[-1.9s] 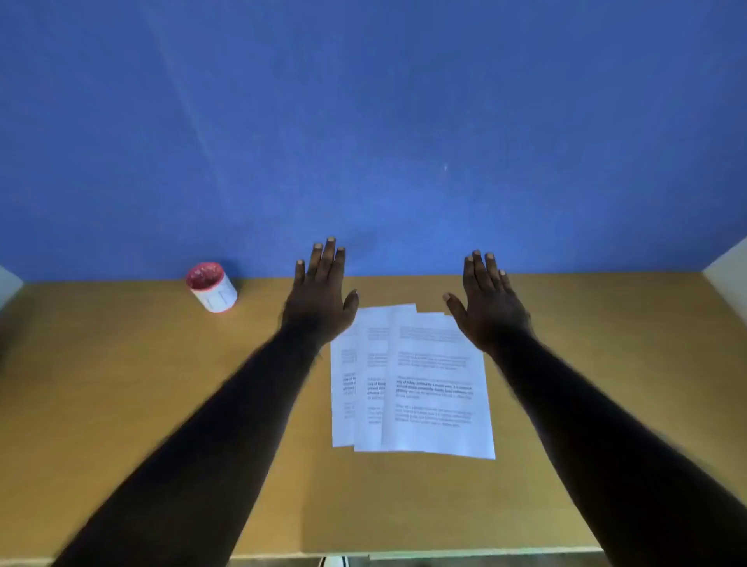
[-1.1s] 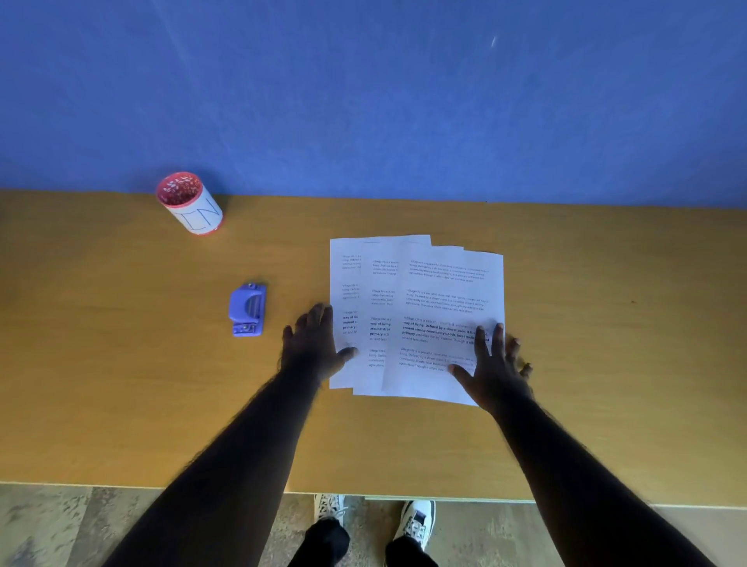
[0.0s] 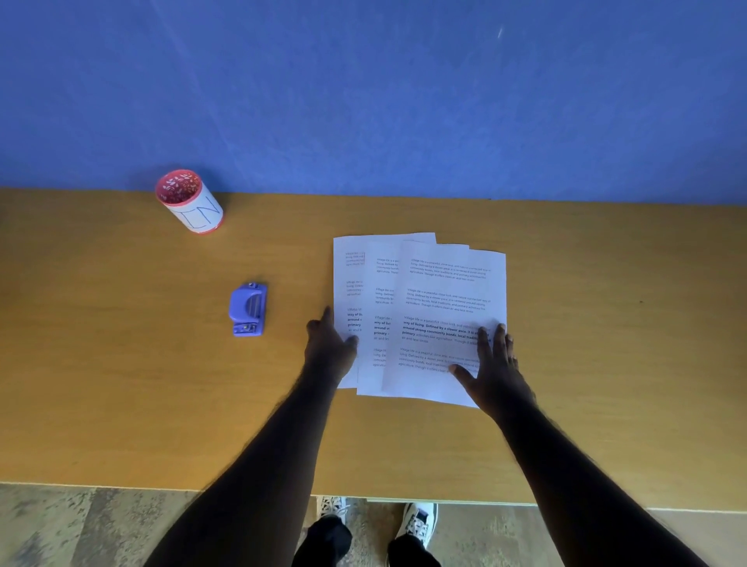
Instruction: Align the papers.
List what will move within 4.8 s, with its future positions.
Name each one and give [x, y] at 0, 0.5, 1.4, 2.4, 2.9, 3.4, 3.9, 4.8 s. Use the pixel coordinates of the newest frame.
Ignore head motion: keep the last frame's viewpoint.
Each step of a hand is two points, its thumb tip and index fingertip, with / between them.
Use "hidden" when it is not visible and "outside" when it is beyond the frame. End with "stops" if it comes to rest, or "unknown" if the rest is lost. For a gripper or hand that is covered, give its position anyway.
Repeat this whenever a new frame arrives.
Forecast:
stack of printed white papers: [420, 319] [410, 314] [405, 278] [416, 271] [417, 272] [396, 246] [402, 277] [408, 287]
left hand: [353, 337]/[334, 309] [366, 343]/[353, 314] [360, 288]/[358, 267] [380, 276]/[379, 254] [378, 268]/[379, 259] [352, 267]/[350, 244] [324, 273]/[327, 255] [337, 288]/[338, 272]
right hand: [452, 365]/[486, 326] [427, 363]/[453, 320] [453, 314]/[447, 303] [446, 287]/[450, 264] [446, 292]/[450, 270] [456, 302]/[452, 282] [480, 291]/[473, 278] [473, 301]/[476, 287]

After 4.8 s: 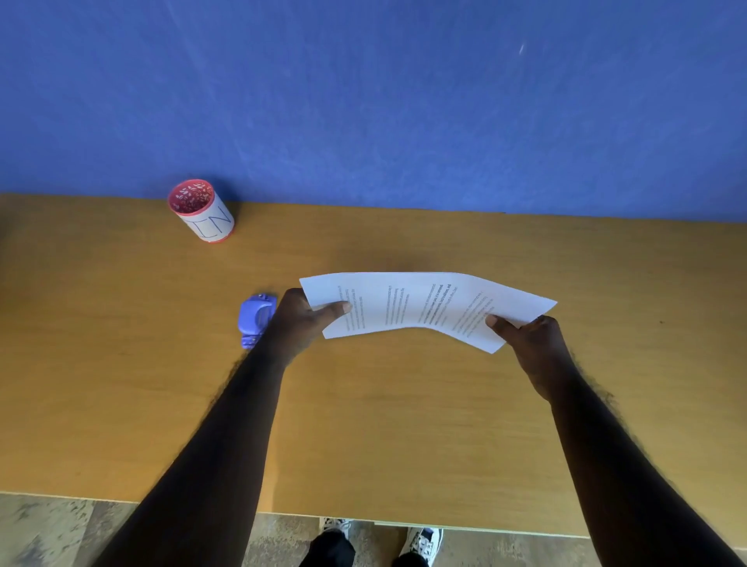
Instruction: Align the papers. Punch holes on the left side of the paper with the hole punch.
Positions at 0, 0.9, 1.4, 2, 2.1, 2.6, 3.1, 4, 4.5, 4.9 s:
stack of printed white papers: [423, 304] [448, 266] [425, 288] [403, 258] [389, 236] [421, 278] [406, 297] [403, 278] [407, 305] [396, 327]
left hand: [350, 304]/[352, 288] [339, 295]/[350, 288] [369, 297]/[375, 283] [365, 286]/[367, 278] [362, 281]/[363, 276] [307, 267]/[319, 254] [322, 297]/[326, 281] [349, 323]/[343, 309] [284, 327]/[289, 324] [249, 317]/[250, 326]
right hand: [489, 320]/[491, 305] [476, 304]/[472, 288] [465, 307]/[469, 285] [471, 301]/[506, 282] [463, 310]/[473, 306] [487, 316]/[478, 301] [482, 317]/[478, 306] [446, 298]/[443, 291] [438, 316]/[434, 308] [424, 334]/[423, 330]

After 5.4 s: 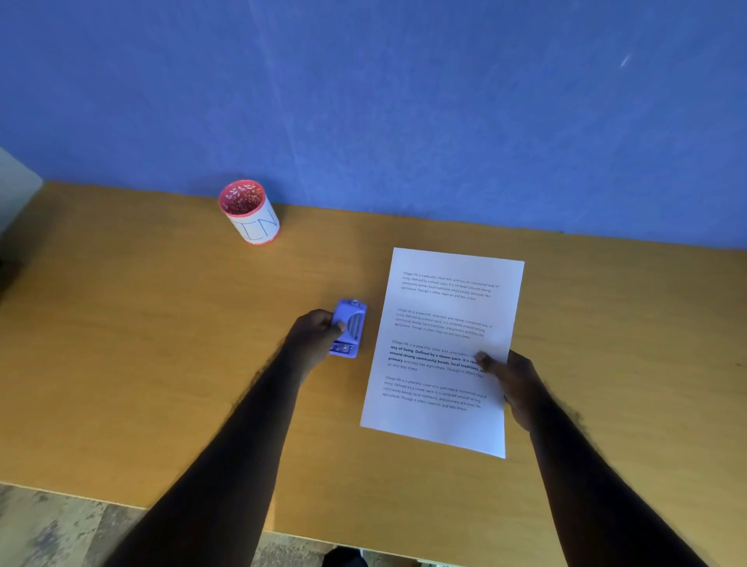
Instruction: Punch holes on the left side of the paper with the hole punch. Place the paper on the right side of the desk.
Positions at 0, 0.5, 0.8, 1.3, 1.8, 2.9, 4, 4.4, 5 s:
stack of printed white papers: [446, 347] [444, 347] [441, 349] [442, 350] [442, 353] [445, 354] [532, 306] [551, 289] [622, 320]
purple hole punch: [347, 329] [372, 332] [381, 333] [382, 334] [372, 332] [295, 324] stops
left hand: [342, 324]/[338, 333] [370, 329]/[368, 333] [382, 331]/[370, 321] [381, 339]/[377, 337] [372, 332]/[365, 328] [282, 322]/[281, 327] [463, 311]/[467, 300] [476, 296]/[483, 290] [565, 310]/[556, 284]
right hand: [476, 357]/[473, 351] [474, 357]/[472, 350] [472, 358]/[471, 351] [472, 358]/[470, 352] [473, 359]/[471, 352] [475, 360]/[472, 352] [567, 334]/[579, 321] [586, 323]/[594, 319] [668, 331]/[679, 320]

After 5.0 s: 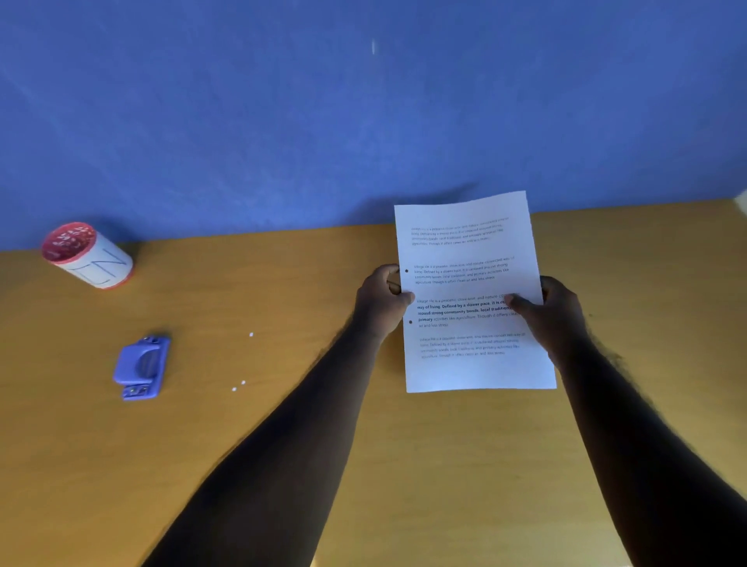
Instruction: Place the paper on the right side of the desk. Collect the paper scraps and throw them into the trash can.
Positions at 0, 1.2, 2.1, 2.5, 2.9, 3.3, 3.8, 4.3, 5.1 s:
stack of printed white papers: [472, 295] [481, 303] [492, 294] stops
left hand: [411, 296]/[403, 271] [429, 297]/[420, 269] [294, 331]/[300, 309] [199, 399]/[239, 369] [214, 397]/[245, 375] [232, 387]/[240, 378] [231, 393]/[236, 383] [226, 393]/[229, 379] [224, 384]/[218, 378]
right hand: [507, 296]/[519, 284] [482, 310]/[500, 281] [384, 328]/[381, 295] [279, 355]/[269, 326] [275, 351]/[268, 327] [264, 350]/[261, 322] [259, 336]/[263, 330] [254, 329]/[246, 326] [250, 329]/[255, 333]

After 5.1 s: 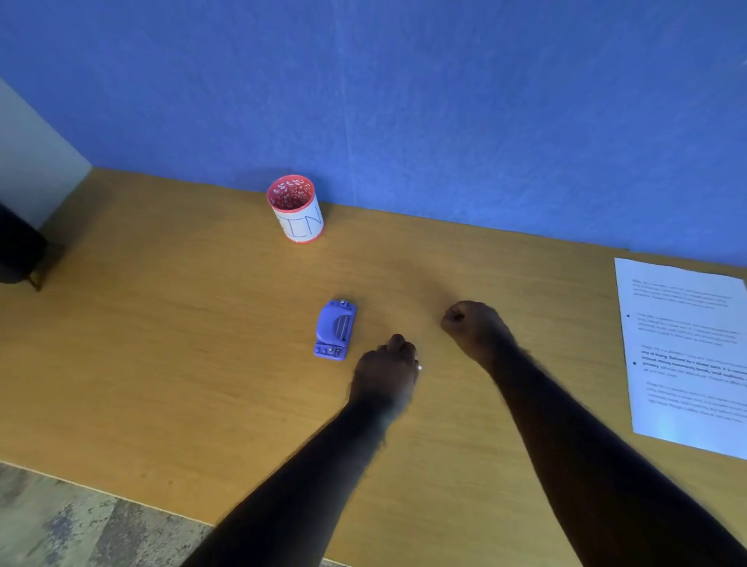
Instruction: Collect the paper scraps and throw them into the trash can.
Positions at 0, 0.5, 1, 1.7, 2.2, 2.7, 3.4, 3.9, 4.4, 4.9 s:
left hand: [412, 369]/[405, 361] [309, 246]/[309, 249] [271, 189]/[274, 191] [270, 167]/[270, 172] [289, 293]/[281, 270] [299, 327]/[287, 300] stops
right hand: [441, 320]/[444, 325] [405, 260]/[402, 266] [301, 181]/[306, 185] [310, 180]/[308, 178] [436, 341]/[428, 327] [424, 395]/[421, 366] [434, 321]/[424, 309] [425, 396]/[423, 377] [427, 392]/[421, 371] [443, 367]/[432, 358]

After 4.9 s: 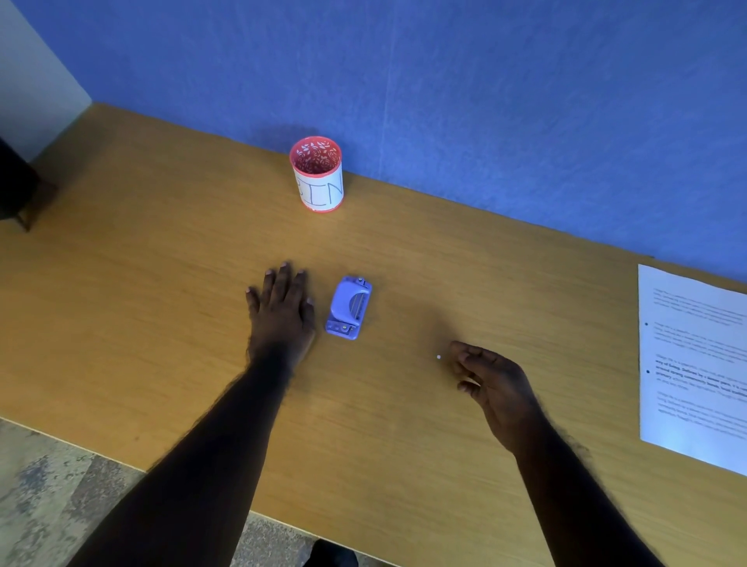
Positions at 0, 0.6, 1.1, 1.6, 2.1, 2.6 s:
right hand: [461, 357]/[450, 346] [441, 354]/[444, 354] [440, 352]/[447, 344] [450, 348]/[455, 355] [415, 239]/[412, 247] [326, 142]/[330, 142]

